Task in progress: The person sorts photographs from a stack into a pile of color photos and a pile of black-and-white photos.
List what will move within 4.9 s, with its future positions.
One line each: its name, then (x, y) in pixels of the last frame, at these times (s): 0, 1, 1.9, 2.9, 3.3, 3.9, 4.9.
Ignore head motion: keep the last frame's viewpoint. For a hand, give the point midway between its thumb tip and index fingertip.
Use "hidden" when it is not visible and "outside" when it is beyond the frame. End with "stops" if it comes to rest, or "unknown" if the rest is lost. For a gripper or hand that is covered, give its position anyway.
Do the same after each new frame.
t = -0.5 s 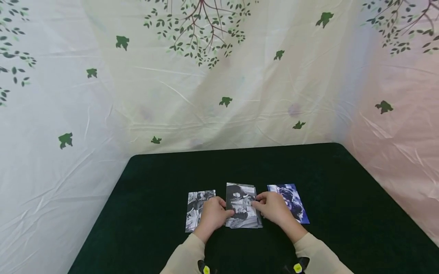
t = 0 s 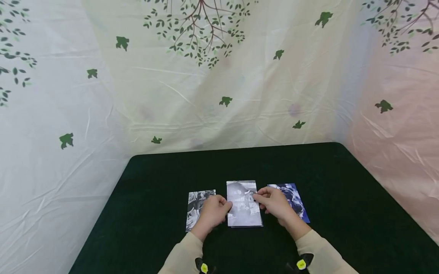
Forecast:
black-and-white photo of dark-haired figure with white pattern: (244, 203) (236, 201) (204, 209) (201, 210) stops
left hand: (231, 205) (223, 196) (193, 207) (190, 209) (190, 208) (190, 209) (229, 204)
right hand: (255, 195) (250, 194) (218, 203) (214, 203) (214, 204) (214, 205) (259, 194)

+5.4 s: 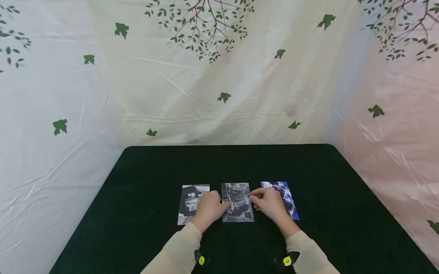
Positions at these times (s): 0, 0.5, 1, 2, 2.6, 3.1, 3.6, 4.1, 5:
gray black-and-white street scene photo: (237, 202) (237, 202) (238, 202) (237, 203) (237, 203) (238, 202) (236, 200) (231, 197) (216, 199)
left hand: (227, 205) (228, 205) (228, 202) (228, 205) (227, 204) (226, 202) (223, 199) (217, 194) (202, 198)
right hand: (251, 196) (249, 198) (248, 199) (249, 199) (250, 198) (250, 197) (249, 194) (245, 192) (230, 194)

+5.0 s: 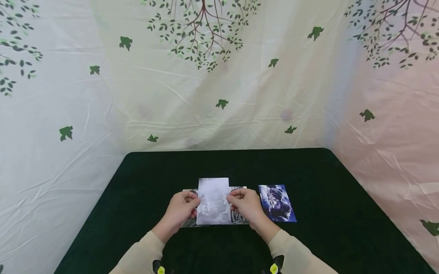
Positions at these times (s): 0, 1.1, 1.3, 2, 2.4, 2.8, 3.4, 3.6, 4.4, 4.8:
gray black-and-white street scene photo: (214, 201) (197, 204) (196, 205) (194, 206) stops
left hand: (200, 200) (185, 203) (184, 204) (182, 206) (183, 206) (183, 207) (182, 207) (183, 207) (203, 201) (220, 201)
right hand: (228, 196) (212, 200) (210, 201) (207, 204) (207, 204) (208, 205) (208, 205) (208, 205) (244, 194) (247, 200)

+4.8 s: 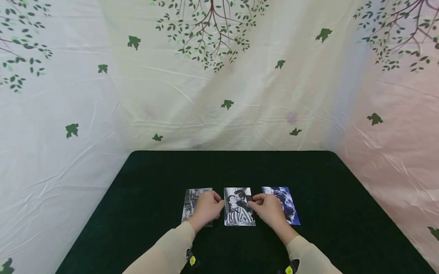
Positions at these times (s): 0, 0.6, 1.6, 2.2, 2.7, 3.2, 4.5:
left hand: (224, 201) (229, 205) (232, 207) (230, 206) (229, 204) (229, 203) (229, 200)

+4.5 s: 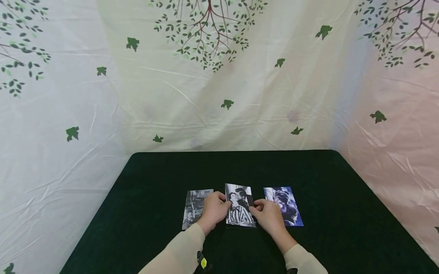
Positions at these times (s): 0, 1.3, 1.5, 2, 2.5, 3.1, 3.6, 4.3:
black-and-white photo of couple with striped shirt: (239, 205) (218, 209) (212, 210) (202, 210) (199, 208) stops
left hand: (229, 201) (207, 205) (201, 206) (191, 206) (189, 205) stops
right hand: (252, 205) (233, 205) (227, 206) (217, 207) (213, 206) stops

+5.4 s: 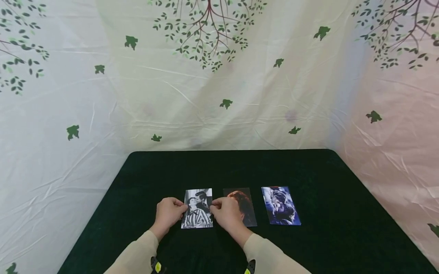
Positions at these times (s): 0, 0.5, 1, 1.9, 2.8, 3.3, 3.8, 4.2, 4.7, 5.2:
color portrait photo of red-haired woman: (242, 206) (242, 206) (241, 206) (238, 206) (239, 206) (242, 205) (251, 205) (269, 203) (280, 204) (280, 202)
left hand: (187, 206) (208, 201) (228, 211) (229, 212) (228, 213) (228, 213) (235, 205) (255, 205) (268, 201) (268, 209)
right hand: (212, 204) (250, 203) (250, 209) (248, 211) (250, 209) (253, 207) (263, 204) (283, 203) (295, 202) (294, 202)

